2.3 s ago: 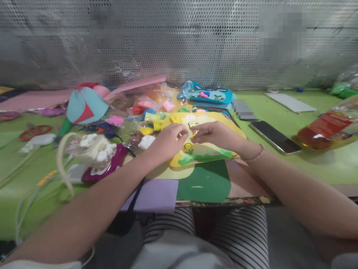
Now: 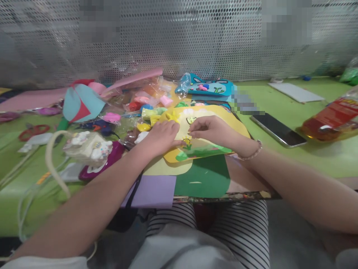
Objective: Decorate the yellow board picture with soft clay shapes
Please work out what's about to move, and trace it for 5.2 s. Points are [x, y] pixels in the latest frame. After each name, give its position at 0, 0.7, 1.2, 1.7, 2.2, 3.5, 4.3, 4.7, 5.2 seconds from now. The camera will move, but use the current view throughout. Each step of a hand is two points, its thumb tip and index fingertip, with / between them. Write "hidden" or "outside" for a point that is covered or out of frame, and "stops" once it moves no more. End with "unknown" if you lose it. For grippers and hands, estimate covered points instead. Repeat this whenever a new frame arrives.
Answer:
thin black clay strip: [189, 134] [188, 140] stops
left hand: [184, 144]/[175, 135] [181, 143]/[174, 136] [184, 141]/[175, 136] [179, 138]/[174, 137] [181, 140]/[175, 137] [184, 143]/[177, 139] stops
right hand: [190, 135]/[191, 134] [194, 140]/[189, 142] [193, 141]/[189, 144] [192, 142]/[188, 145] [191, 142]/[188, 147] [194, 143]/[194, 146] [192, 141]/[193, 145] [190, 142]/[194, 144] [194, 139]/[196, 143]

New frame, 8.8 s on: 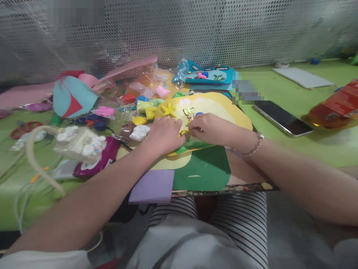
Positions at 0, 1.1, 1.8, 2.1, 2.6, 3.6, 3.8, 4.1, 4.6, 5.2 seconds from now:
white clay lump: [140, 132] [140, 132] [140, 132] [140, 132] [140, 132] [140, 132] [144, 131] [151, 128] [169, 121] [166, 113]
left hand: [187, 133]/[179, 128] [183, 132]/[177, 129] [183, 132]/[177, 129] [183, 132]/[177, 129] [186, 131]/[177, 129] [172, 119]/[169, 118] [155, 127]/[153, 121] [150, 129]/[152, 128] [167, 128]/[174, 115] [161, 122]/[170, 116]
right hand: [194, 130]/[194, 136] [191, 132]/[194, 136] [188, 133]/[193, 134] [190, 129]/[191, 134] [192, 127]/[191, 133] [194, 126]/[192, 131] [195, 125]/[195, 132] [195, 125]/[196, 132] [190, 123]/[185, 125] [196, 117]/[189, 119]

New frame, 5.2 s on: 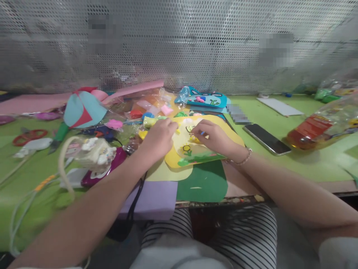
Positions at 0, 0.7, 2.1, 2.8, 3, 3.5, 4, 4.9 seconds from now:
yellow picture board: [202, 140] [202, 140] [220, 146] [213, 147] [214, 147] [204, 151] stops
white clay lump: [175, 131] [155, 136] [142, 145] stops
left hand: [167, 137]/[175, 132] [148, 140]/[148, 136] [178, 147]/[185, 136] [174, 134]/[178, 128] [171, 133]/[174, 131] [157, 120]/[158, 112] [180, 140]/[168, 133] [181, 140]/[168, 134]
right hand: [198, 134]/[192, 136] [207, 127]/[200, 129] [209, 126]/[213, 119] [220, 125]/[221, 122] [222, 126]/[226, 121] [228, 131]/[222, 122] [217, 128]/[215, 126] [214, 120]/[209, 123]

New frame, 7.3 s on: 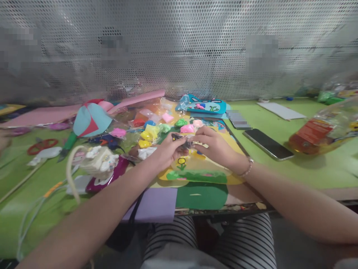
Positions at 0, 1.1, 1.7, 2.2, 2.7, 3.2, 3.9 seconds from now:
black clay in clear wrapper: [183, 143] [185, 145] [183, 145] [168, 134] hidden hidden hidden
tiny black clay bit: hidden hidden [196, 139] [200, 130] [198, 135] [196, 135] [195, 136]
left hand: [188, 137]/[182, 138] [192, 137]/[181, 139] [190, 135]/[180, 139] [177, 137]/[169, 133] [171, 145]/[165, 143] [184, 147]/[181, 148] [184, 146]/[182, 149]
right hand: [194, 144]/[187, 144] [199, 140]/[199, 146] [198, 139]/[199, 142] [200, 127]/[202, 139] [196, 134]/[199, 139] [196, 139]/[195, 135] [195, 144]/[195, 137]

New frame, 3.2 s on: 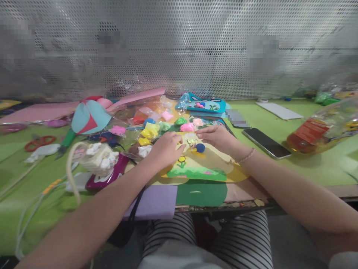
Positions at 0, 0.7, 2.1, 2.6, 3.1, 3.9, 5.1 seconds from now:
yellow picture board: [202, 156] [202, 156] [202, 156] [202, 156] [202, 156] [202, 156] [209, 162]
left hand: [184, 145]/[181, 146] [184, 144]/[182, 148] [184, 145]/[181, 148] [172, 141]/[172, 137] [162, 142]/[168, 141] [179, 155]/[191, 152] [184, 157]/[192, 154]

